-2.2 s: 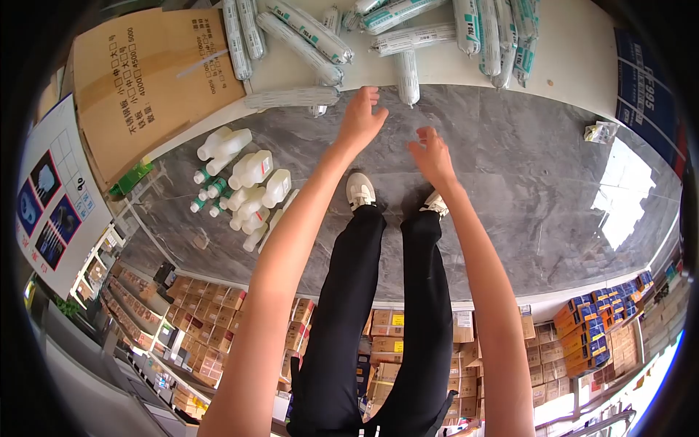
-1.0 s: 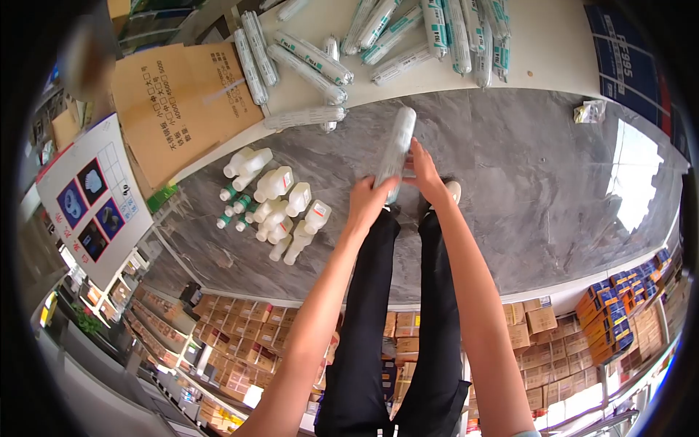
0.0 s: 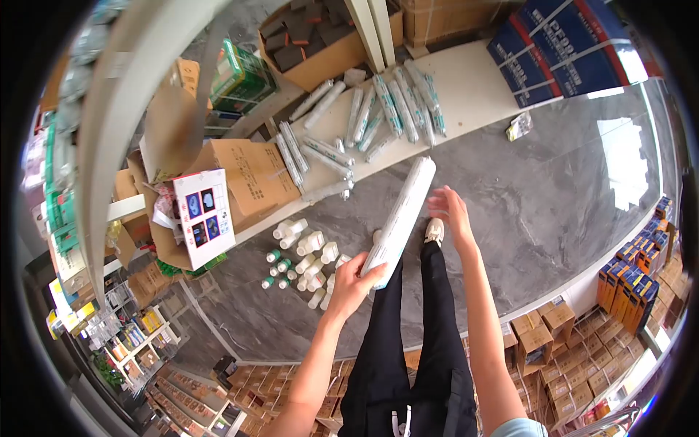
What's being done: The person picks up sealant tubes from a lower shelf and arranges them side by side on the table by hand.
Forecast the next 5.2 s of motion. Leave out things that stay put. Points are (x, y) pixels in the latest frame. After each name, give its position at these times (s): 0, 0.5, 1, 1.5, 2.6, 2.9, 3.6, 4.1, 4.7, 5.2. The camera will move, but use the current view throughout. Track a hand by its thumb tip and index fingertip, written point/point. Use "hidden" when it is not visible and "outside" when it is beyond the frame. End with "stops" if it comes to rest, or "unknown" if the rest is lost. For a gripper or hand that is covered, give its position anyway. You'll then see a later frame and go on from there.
white and teal sealant tube: (400, 222) (393, 305) outside outside outside outside outside hidden hidden hidden
left hand: (384, 265)/(381, 265) (352, 397)/(349, 376) outside outside unknown
right hand: (447, 187)/(434, 192) (465, 208)/(436, 209) outside/(333, 326) unknown

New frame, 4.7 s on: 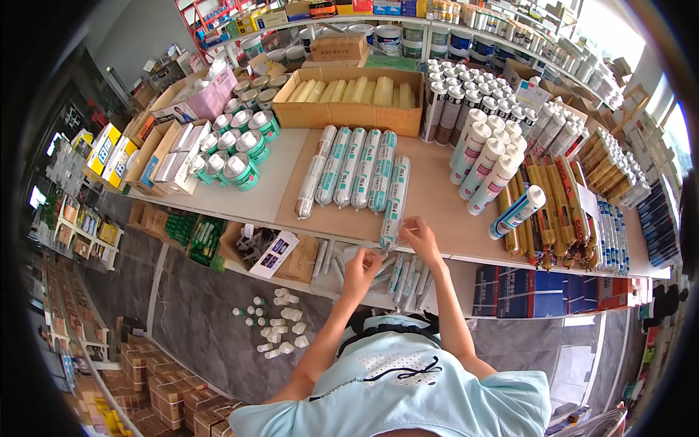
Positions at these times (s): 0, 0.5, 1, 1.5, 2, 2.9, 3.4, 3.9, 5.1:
white and teal sealant tube: (394, 203) (395, 203) (398, 195) (399, 181) (400, 173) stops
left hand: (382, 259)/(377, 258) (380, 255)/(381, 245) (383, 239)/(388, 228) (389, 226)/(394, 214) (391, 217)/(393, 206) (385, 227)/(391, 208) (378, 275)/(380, 256) (392, 314)/(391, 289) (360, 332)/(358, 318)
right hand: (400, 230)/(405, 221) (393, 252)/(402, 225) (394, 242)/(403, 216) (400, 224)/(406, 200) (402, 215)/(406, 188) (396, 225)/(399, 204) (399, 282)/(410, 265) (396, 322)/(415, 299) (375, 347)/(381, 335)

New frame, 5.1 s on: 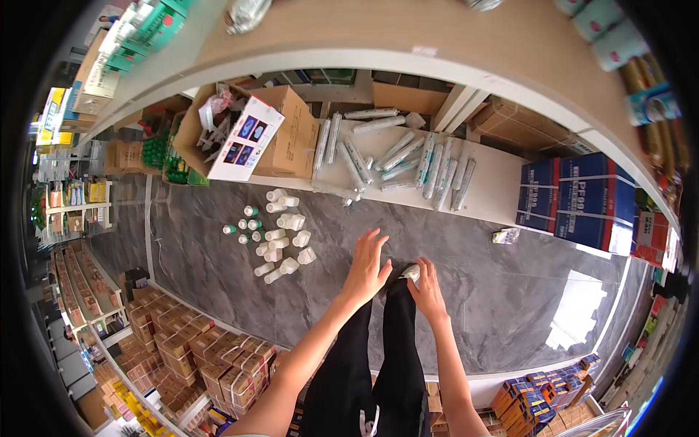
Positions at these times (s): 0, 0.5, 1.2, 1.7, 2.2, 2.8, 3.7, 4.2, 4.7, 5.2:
white and teal sealant tube: (336, 191) (336, 191) (336, 191) (335, 188) (325, 196) (381, 252) (429, 327) (510, 376) (561, 372) (622, 133)
left hand: (389, 262)/(386, 237) (368, 232)/(365, 216) (357, 204)/(350, 207) (354, 193)/(355, 197) (327, 205)/(328, 211) (367, 275)/(368, 276) (377, 367)/(386, 350) (420, 413)/(434, 383) (434, 436)/(443, 402) (514, 305)/(530, 256)
right hand: (410, 280)/(419, 260) (377, 249)/(378, 234) (364, 221)/(367, 212) (377, 229)/(380, 221) (371, 211)/(371, 213) (410, 224)/(399, 232) (483, 275)/(453, 279) (572, 308)/(547, 291) (638, 261)/(591, 260) (605, 55)/(589, 90)

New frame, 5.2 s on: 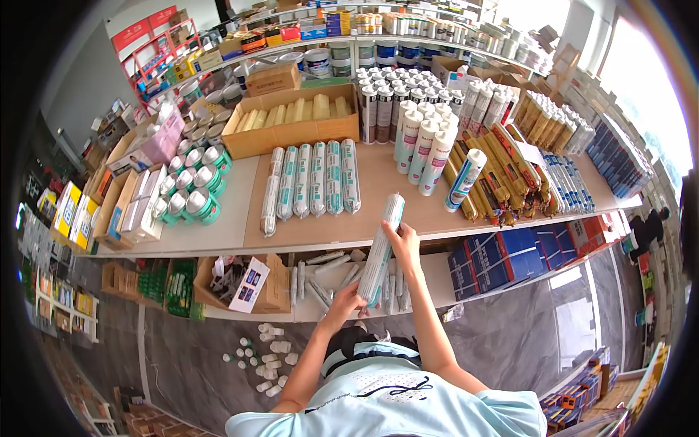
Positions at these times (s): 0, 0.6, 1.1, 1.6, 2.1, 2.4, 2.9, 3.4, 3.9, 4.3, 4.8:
white and teal sealant tube: (381, 250) (371, 222) (370, 221) (371, 221) (369, 195) (369, 192) (368, 183) (366, 170) (366, 169) (365, 172) (366, 175)
left hand: (365, 302)/(373, 293) (367, 262)/(382, 253) (374, 277)/(369, 281) (379, 270)/(363, 272) (375, 240)/(364, 237) (375, 245)/(376, 221) (371, 229)/(374, 210) (369, 215)/(372, 195) (368, 213)/(371, 193) (368, 214)/(371, 193) (369, 253)/(365, 227)
right hand: (382, 224)/(390, 232) (373, 221)/(375, 206) (377, 241)/(380, 227) (378, 238)/(376, 223) (376, 227)/(377, 206) (378, 236)/(378, 215) (376, 224)/(375, 203) (375, 210)/(372, 190) (375, 207)/(373, 188) (375, 208)/(373, 189) (376, 249)/(379, 234)

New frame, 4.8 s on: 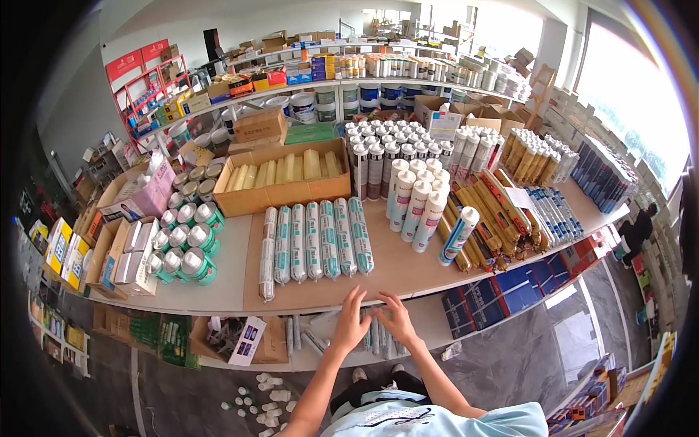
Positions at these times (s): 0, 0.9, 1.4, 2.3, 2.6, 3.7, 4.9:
white and teal sealant tube: hidden (387, 335) (387, 335) (387, 335) (387, 335) (381, 332) (419, 350)
left hand: (370, 315)/(364, 292) (380, 396)/(382, 383) (371, 409)/(373, 397) (375, 381)/(377, 376) (372, 375)/(373, 372) (376, 347)/(375, 349) (371, 387)/(368, 386)
right hand: (376, 311)/(378, 296) (390, 395)/(394, 382) (387, 402)/(387, 392) (383, 391)/(384, 388) (377, 382)/(378, 380) (381, 371)/(384, 368) (413, 356)/(407, 357)

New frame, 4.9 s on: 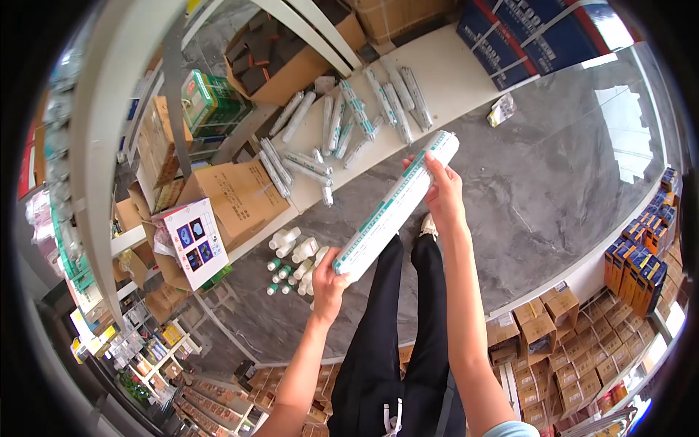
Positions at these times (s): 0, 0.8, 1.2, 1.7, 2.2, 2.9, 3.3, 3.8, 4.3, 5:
left hand: (348, 272)/(349, 259) (302, 414)/(325, 391) outside outside/(168, 421) (94, 415)/(108, 362) unknown
right hand: (429, 156)/(417, 158) (509, 345)/(501, 307) unknown

